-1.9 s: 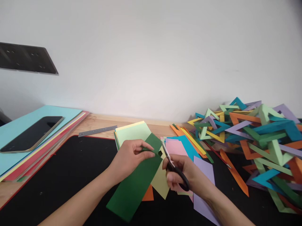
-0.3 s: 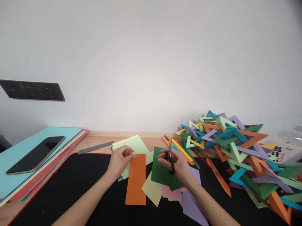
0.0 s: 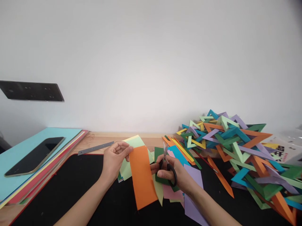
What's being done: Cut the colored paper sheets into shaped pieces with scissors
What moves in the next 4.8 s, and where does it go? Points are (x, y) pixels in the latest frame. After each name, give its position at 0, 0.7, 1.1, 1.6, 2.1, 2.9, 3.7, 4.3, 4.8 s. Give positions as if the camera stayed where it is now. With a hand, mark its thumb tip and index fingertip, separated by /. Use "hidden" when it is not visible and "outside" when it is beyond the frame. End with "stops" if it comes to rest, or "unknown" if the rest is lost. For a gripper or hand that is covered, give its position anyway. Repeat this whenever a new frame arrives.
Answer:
black-handled scissors: (168, 165) (175, 157) (174, 158) (167, 163) (163, 170) (163, 184) (164, 188) stops
orange paper strip: (142, 176) (159, 154) (158, 155) (143, 155) (133, 182) (133, 191) (128, 194) stops
left hand: (133, 147)/(129, 148) (141, 151)/(143, 153) (160, 189)/(158, 171) (142, 158)/(142, 163) (141, 154)/(141, 150) (148, 165)/(147, 167) (147, 169)/(151, 166) stops
right hand: (156, 173)/(158, 165) (164, 155)/(169, 155) (163, 155)/(167, 156) (158, 162)/(158, 161) (156, 173)/(158, 171) (161, 200)/(153, 189) (161, 205)/(155, 193) (165, 214)/(155, 194) (161, 205)/(156, 195)

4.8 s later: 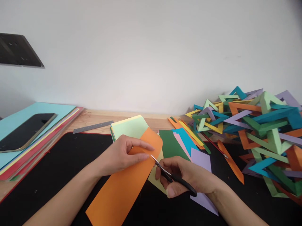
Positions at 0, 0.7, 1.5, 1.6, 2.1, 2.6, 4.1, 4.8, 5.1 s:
left hand: (150, 155)/(153, 151) (150, 155)/(154, 151) (150, 156)/(154, 152) (149, 155)/(154, 151) (151, 161)/(157, 154) (150, 160)/(157, 153) (152, 163)/(159, 156) stops
right hand: (168, 200)/(160, 183) (166, 197)/(160, 183) (164, 194)/(159, 183) (163, 194)/(160, 182) (165, 201)/(157, 181) (165, 195)/(158, 182) (164, 196)/(159, 181) (162, 194)/(158, 182) (162, 194)/(158, 181)

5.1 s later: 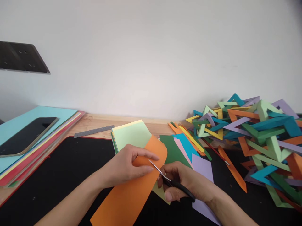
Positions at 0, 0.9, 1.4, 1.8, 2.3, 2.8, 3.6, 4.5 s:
orange paper strip: (132, 186) (133, 185) (134, 184) (134, 184) (134, 184) (140, 184) (140, 185) (143, 188)
left hand: (153, 170)/(160, 162) (153, 169)/(159, 160) (154, 170)/(159, 160) (154, 170)/(160, 160) (156, 169)/(160, 159) (157, 169)/(159, 162) (156, 171)/(160, 162) (159, 174)/(162, 163)
right hand: (164, 202)/(160, 189) (164, 203)/(160, 189) (163, 201)/(159, 188) (163, 203)/(159, 189) (162, 200)/(160, 189) (166, 203)/(161, 196) (166, 202)/(162, 197) (167, 210)/(151, 187)

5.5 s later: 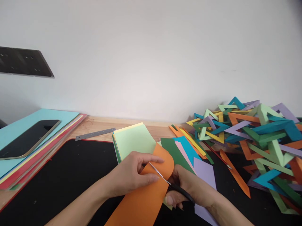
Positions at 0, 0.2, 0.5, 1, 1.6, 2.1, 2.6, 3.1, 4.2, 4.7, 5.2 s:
black-handled scissors: (170, 185) (170, 185) (170, 184) (157, 200) (144, 218) outside (141, 225) stops
orange paper strip: (145, 191) (145, 192) (145, 191) (127, 157) (128, 153) (134, 150) (175, 158) (132, 164) hidden hidden hidden
stack of colored paper pieces: (187, 161) (187, 161) (187, 161) (187, 161) (187, 161) (187, 161) (187, 161) (187, 161) (181, 185) (178, 184) (189, 194)
left hand: (160, 179)/(165, 163) (160, 178)/(164, 162) (160, 178)/(164, 163) (135, 136)/(135, 129) (132, 135)/(133, 134) (134, 134)/(138, 133) (163, 163)/(179, 165) (137, 134)/(141, 131) (160, 174)/(157, 161) (157, 163)/(154, 157) (161, 162)/(159, 158)
right hand: (167, 211)/(164, 203) (166, 210)/(163, 202) (166, 208)/(164, 204) (160, 220)/(150, 199) outside/(154, 217) outside (209, 142)/(185, 136) (205, 163)/(208, 159) (184, 162)/(186, 157) (188, 161)/(189, 157) unknown

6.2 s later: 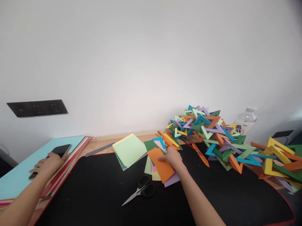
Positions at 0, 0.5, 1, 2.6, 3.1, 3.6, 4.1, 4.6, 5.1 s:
stack of colored paper pieces: (162, 162) (164, 158) hidden (167, 159) stops
left hand: (67, 150)/(50, 154) (70, 148)/(56, 146) (148, 147)/(151, 153) (157, 150)/(159, 152) (153, 150)/(155, 151) (153, 148)/(156, 150) (154, 148)/(157, 149) (156, 149)/(158, 150) (150, 140)/(160, 143)

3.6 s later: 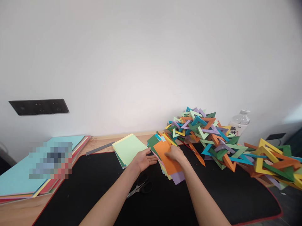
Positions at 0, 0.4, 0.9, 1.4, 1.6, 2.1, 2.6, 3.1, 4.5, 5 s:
stack of colored paper pieces: (165, 157) (165, 157) (164, 156) (163, 156) (158, 169) (150, 166) (147, 167) (145, 166) (146, 169) (169, 161)
left hand: (152, 147)/(154, 149) (153, 147)/(156, 149) (154, 148)/(157, 149) (149, 139)/(159, 142) (147, 138)/(161, 144) (136, 139)/(147, 138) (132, 140)/(134, 135) (126, 140)/(131, 137) (132, 141)/(136, 144) (99, 141)/(100, 142)

